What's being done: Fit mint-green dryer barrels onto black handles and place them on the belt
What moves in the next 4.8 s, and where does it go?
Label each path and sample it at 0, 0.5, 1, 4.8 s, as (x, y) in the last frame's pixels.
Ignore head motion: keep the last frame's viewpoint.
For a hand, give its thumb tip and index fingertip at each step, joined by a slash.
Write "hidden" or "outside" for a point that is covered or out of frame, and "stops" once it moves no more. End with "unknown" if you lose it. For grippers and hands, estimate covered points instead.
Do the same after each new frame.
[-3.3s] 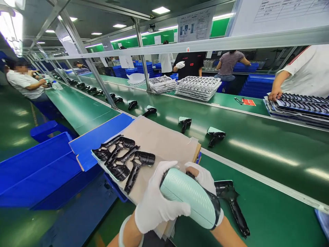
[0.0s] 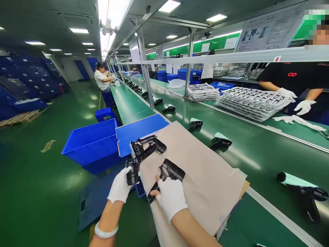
dryer half-shell with mint barrel: (170, 173) (183, 188) (207, 215) outside
black dryer half-shell: (134, 171) (134, 169) (199, 202) outside
left hand: (130, 164)/(132, 164) (130, 162)/(137, 160) (192, 191)/(203, 183) outside/(228, 209)
right hand: (151, 192)/(158, 176) (194, 208)/(187, 203) (226, 235)/(229, 214) (251, 220)/(245, 206)

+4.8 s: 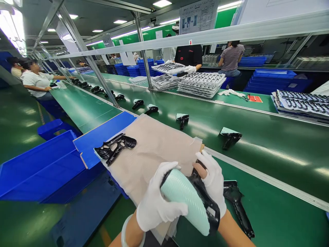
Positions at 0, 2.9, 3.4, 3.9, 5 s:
dryer half-shell with mint barrel: (188, 200) (199, 128) stops
black dryer half-shell: (202, 192) hidden (211, 135) stops
dryer half-shell with mint barrel: (124, 143) hidden (163, 169) (166, 173) (174, 169)
black dryer half-shell: (104, 151) (87, 162) (141, 161) (173, 163) (181, 182)
left hand: (189, 214)/(177, 165) (81, 158)/(91, 155) (141, 171)/(147, 156) (149, 167)/(165, 154) (163, 183)/(161, 156)

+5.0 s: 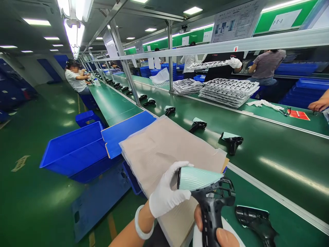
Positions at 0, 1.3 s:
dryer half-shell with mint barrel: (203, 183) (209, 210)
black dryer half-shell: (212, 199) (222, 203)
left hand: (192, 196)/(187, 165) (210, 223)/(194, 169)
right hand: (217, 223)/(200, 226) (206, 193)/(204, 183)

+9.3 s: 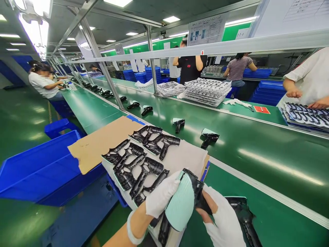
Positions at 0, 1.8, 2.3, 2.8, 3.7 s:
dryer half-shell with mint barrel: (183, 201) (218, 215) (221, 222) (225, 240) (219, 238)
black dryer half-shell: (195, 187) (234, 246) outside (248, 243) (238, 232)
left hand: (180, 177)/(190, 169) (217, 240)/(198, 179) (211, 227)/(199, 183) outside/(205, 186) (199, 204)/(206, 182)

